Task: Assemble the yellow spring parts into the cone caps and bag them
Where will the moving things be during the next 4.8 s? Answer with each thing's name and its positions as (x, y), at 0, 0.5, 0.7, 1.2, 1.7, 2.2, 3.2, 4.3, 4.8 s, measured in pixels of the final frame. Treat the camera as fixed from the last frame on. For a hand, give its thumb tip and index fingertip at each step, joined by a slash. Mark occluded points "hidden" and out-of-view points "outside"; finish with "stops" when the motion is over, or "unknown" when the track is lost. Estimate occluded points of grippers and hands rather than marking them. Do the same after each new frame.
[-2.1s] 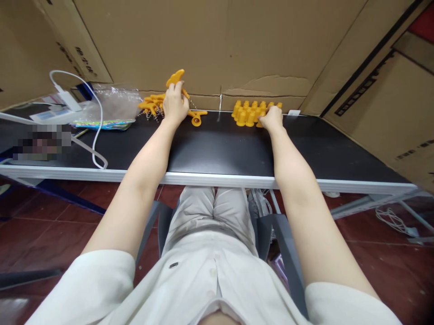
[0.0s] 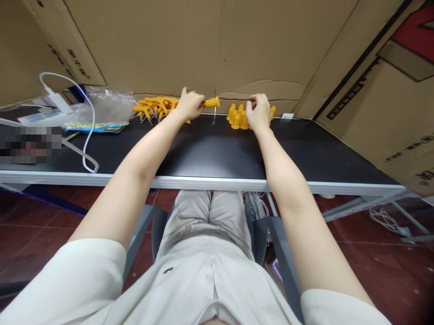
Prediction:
yellow T-handle corkscrew: (199, 104) (211, 113) (208, 112) (203, 110) stops
yellow cone cap: (212, 103) (223, 115) (223, 116) (220, 114) (221, 111) (221, 110) (221, 113) (221, 116) (223, 112)
left hand: (201, 106)/(206, 106) (214, 117)/(219, 116) (209, 115)/(215, 111) (201, 116)/(205, 104) (202, 114)/(207, 94) (202, 112)/(204, 95) (208, 113)/(206, 99) (203, 114)/(212, 94) (206, 113)/(208, 94)
right hand: (247, 101)/(244, 99) (216, 119)/(215, 112) (217, 119)/(216, 113) (221, 119)/(217, 113) (222, 116)/(218, 109) (225, 115)/(219, 110) (216, 114)/(216, 110) (221, 117)/(217, 116) (219, 116)/(217, 108)

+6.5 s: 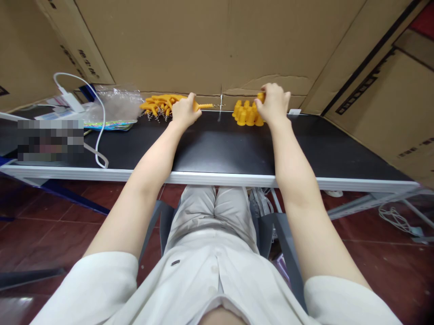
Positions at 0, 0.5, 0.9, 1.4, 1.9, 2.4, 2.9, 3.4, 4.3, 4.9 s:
yellow T-handle corkscrew: (197, 107) (190, 117) (190, 117) (191, 118) (192, 119) (193, 114) (202, 110) (205, 111) (209, 116) (206, 113)
yellow cone cap: (262, 96) (274, 122) (271, 123) (271, 122) (271, 122) (274, 117) (255, 98) (239, 115) (230, 117) (230, 113)
left hand: (198, 113)/(195, 98) (191, 123)/(185, 114) (191, 124)/(186, 114) (191, 124)/(185, 115) (190, 125)/(191, 117) (193, 119)/(191, 112) (201, 114)/(203, 106) (204, 116)/(206, 109) (207, 121)/(211, 113) (205, 120)/(208, 110)
right hand: (257, 101)/(255, 93) (274, 117)/(276, 110) (267, 122)/(270, 114) (266, 128)/(269, 119) (266, 127)/(270, 117) (270, 116)/(275, 110) (252, 105)/(250, 99) (244, 120)/(240, 113) (231, 120)/(228, 115) (229, 121)/(231, 110)

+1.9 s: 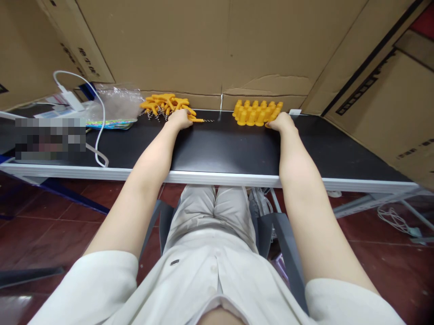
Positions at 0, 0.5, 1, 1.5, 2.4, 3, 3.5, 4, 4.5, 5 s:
yellow T-handle corkscrew: (192, 118) (193, 113) (203, 110) (206, 111) (209, 116) (206, 112) stops
yellow cone cap: (271, 122) (274, 117) (255, 98) (240, 115) (231, 117) (230, 113) stops
left hand: (190, 124)/(191, 116) (193, 118)/(191, 111) (201, 114)/(203, 106) (204, 115)/(207, 108) (208, 121)/(212, 113) (205, 120)/(208, 109) (206, 118)/(210, 109) stops
right hand: (266, 127)/(270, 117) (270, 116)/(276, 110) (252, 105)/(251, 99) (244, 120)/(240, 113) (232, 120)/(228, 115) (230, 121)/(232, 110) (227, 102)/(237, 113) (227, 100)/(234, 114) (227, 106)/(232, 111) (228, 109)/(233, 111)

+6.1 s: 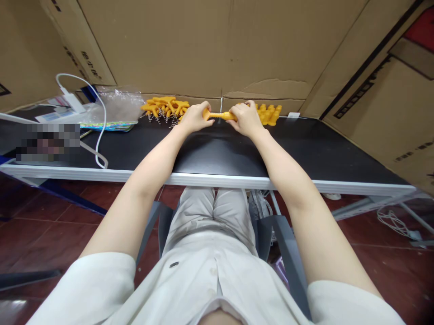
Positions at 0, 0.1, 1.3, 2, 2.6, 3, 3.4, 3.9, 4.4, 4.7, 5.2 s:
yellow T-handle corkscrew: (208, 115) (209, 115) (210, 113) (211, 111) (213, 107) (210, 111) (204, 117) (220, 115) (222, 117) (225, 115) (228, 115)
yellow cone cap: (229, 116) (229, 116) (229, 114) (230, 114) (229, 119) (230, 118) (220, 124) (228, 121) (229, 124) (230, 123) (232, 122)
left hand: (210, 123)/(210, 112) (210, 122)/(210, 112) (211, 121)/(213, 109) (213, 121)/(214, 106) (208, 116)/(215, 105) (208, 118)/(213, 107) (201, 120)/(207, 112) (203, 124)/(207, 110) (196, 124)/(199, 117) (188, 130)/(191, 120) (189, 123)/(191, 121)
right hand: (227, 119)/(227, 116) (227, 119)/(227, 116) (226, 119)/(225, 114) (225, 118)/(226, 116) (222, 124)/(227, 127) (224, 127)/(223, 113) (221, 133)/(214, 120) (230, 127)/(228, 122) (232, 125)/(224, 123) (233, 126)/(227, 121) (236, 127)/(232, 115)

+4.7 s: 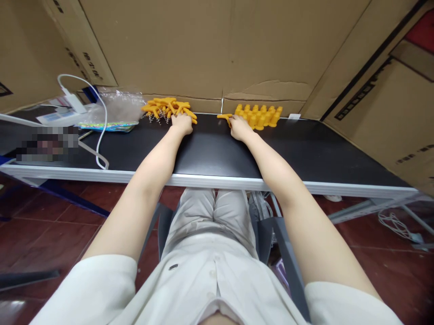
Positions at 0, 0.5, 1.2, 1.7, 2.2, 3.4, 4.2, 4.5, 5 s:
yellow T-handle corkscrew: (189, 112) (187, 113) (190, 100) (200, 105) (200, 105) (208, 119) (206, 115) stops
yellow cone cap: hidden hidden (244, 124) (233, 123) (226, 125) (227, 122) (228, 118) stops
left hand: (188, 130)/(191, 121) (190, 123)/(191, 121) (193, 105)/(189, 98) (201, 108)/(195, 99) (204, 106)/(193, 98) (206, 127)/(209, 117) stops
right hand: (233, 127)/(227, 122) (237, 128)/(232, 116) (241, 117)/(242, 113) (229, 132)/(229, 124) (227, 131)/(223, 125) (224, 128)/(222, 118) (223, 108)/(232, 125) (229, 101)/(231, 126) (233, 100)/(232, 129)

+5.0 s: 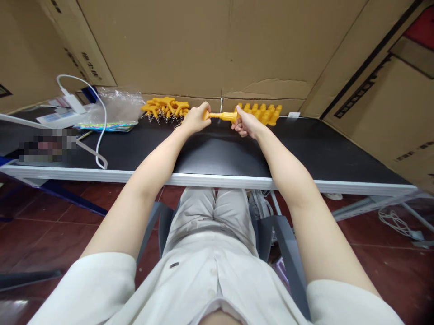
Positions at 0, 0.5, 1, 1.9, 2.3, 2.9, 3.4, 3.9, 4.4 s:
yellow T-handle corkscrew: (208, 115) (206, 115) (207, 115) (207, 116) (208, 115) (220, 99) (218, 115) stops
yellow cone cap: (230, 116) (227, 114) (228, 116) (227, 117) (228, 116) (232, 103) (226, 119) stops
left hand: (206, 124)/(211, 114) (206, 123)/(208, 114) (208, 122)/(208, 115) (207, 122)/(209, 114) (207, 122)/(209, 114) (204, 118)/(205, 105) (203, 121)/(204, 113) (195, 121)/(196, 115) (190, 126)/(193, 122)
right hand: (232, 98)/(231, 128) (218, 114)/(225, 107) (226, 122)/(225, 113) (224, 120)/(224, 115) (224, 122)/(225, 113) (227, 108)/(231, 101) (225, 125)/(220, 117) (223, 119)/(220, 115) (242, 118)/(237, 112)

